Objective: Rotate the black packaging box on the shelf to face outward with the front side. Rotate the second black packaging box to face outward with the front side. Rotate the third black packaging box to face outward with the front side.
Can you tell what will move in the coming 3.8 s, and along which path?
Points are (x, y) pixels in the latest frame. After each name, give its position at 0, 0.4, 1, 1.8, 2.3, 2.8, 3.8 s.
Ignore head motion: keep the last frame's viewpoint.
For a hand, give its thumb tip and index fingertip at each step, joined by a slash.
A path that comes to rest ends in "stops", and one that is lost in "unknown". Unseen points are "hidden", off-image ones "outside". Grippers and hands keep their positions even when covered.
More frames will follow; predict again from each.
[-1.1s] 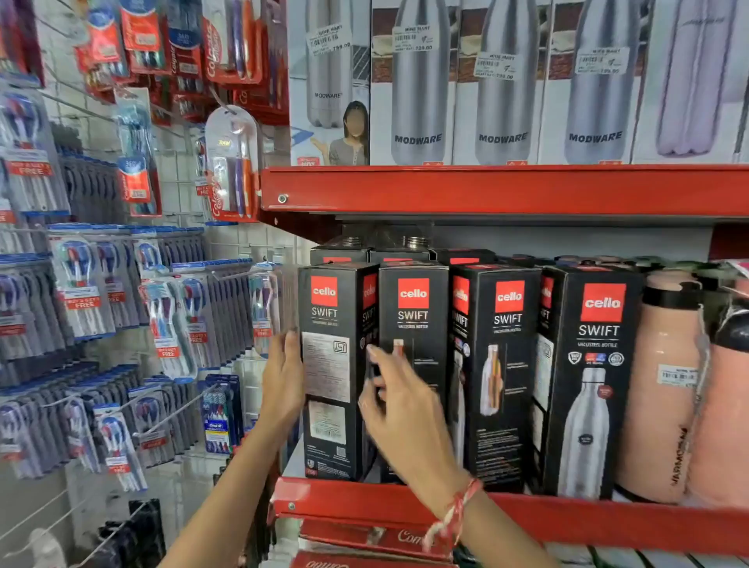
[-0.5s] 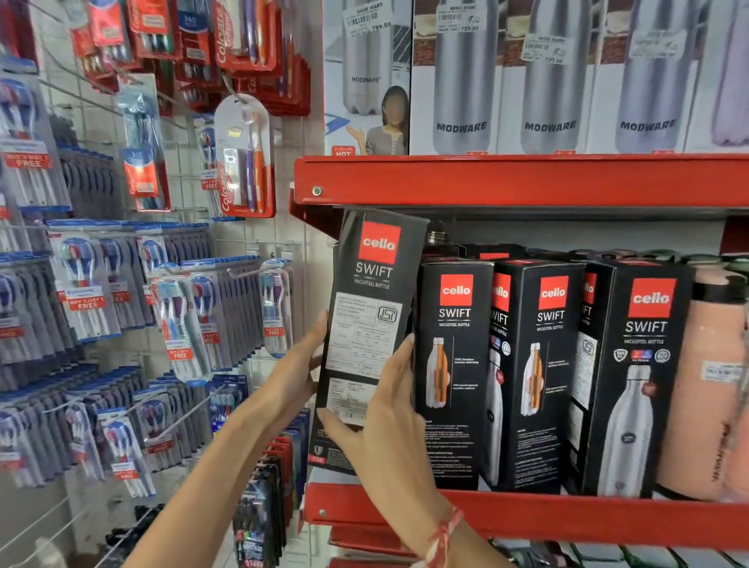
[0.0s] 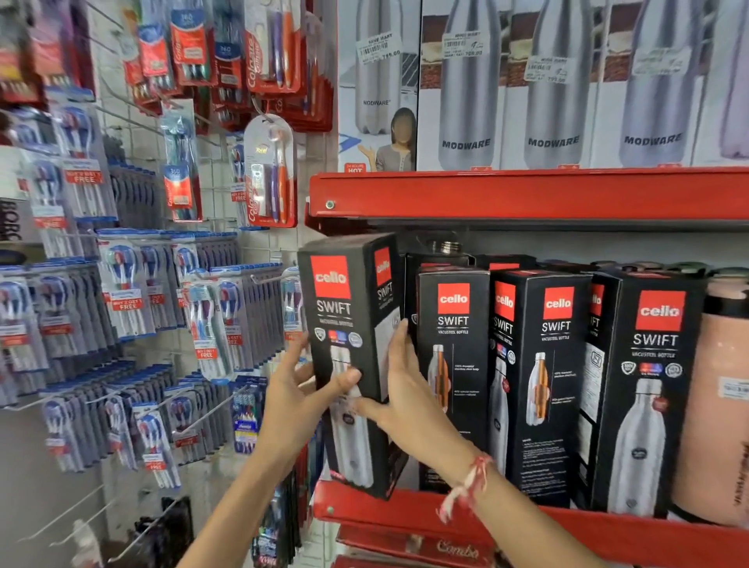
black Cello Swift bottle box: (540, 384) (540, 384) (540, 384) (540, 384) (540, 384) (545, 378) (539, 359)
left hand: (359, 374)/(329, 333) (368, 378)/(345, 332) (367, 387)/(337, 358) (445, 394)/(419, 331) (441, 401)/(410, 345) (430, 407)/(412, 366) (556, 396)/(507, 346)
right hand: (344, 397)/(405, 315) (369, 391)/(397, 320) (406, 416)/(460, 353) (461, 404)/(497, 306) (459, 405)/(486, 326) (503, 414)/(577, 368) (554, 404)/(579, 320)

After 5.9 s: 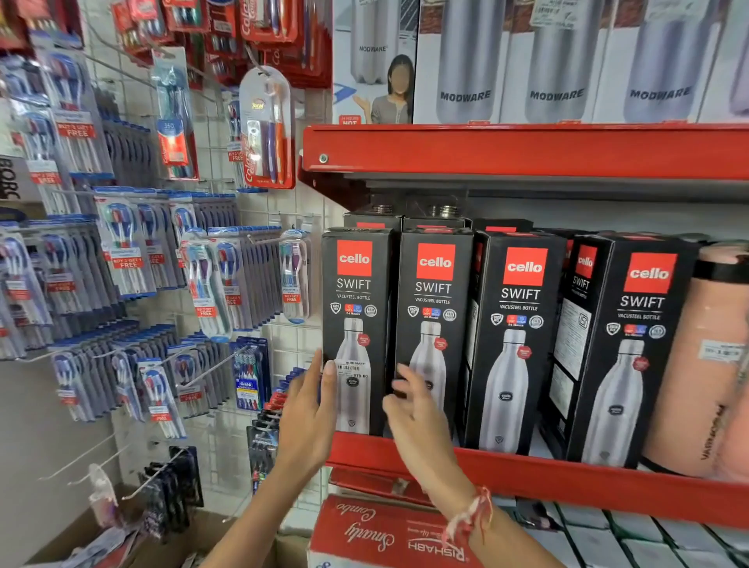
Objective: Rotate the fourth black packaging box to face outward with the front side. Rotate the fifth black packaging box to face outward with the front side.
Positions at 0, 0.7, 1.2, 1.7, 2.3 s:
left hand: (330, 361)/(326, 341) (401, 379)/(398, 383) (385, 380)/(397, 378) (449, 373)/(466, 396) (496, 393)/(477, 385)
right hand: (386, 393)/(397, 357) (453, 408)/(462, 373) (457, 406)/(456, 377) (540, 397)/(534, 369) (534, 425)/(543, 379)

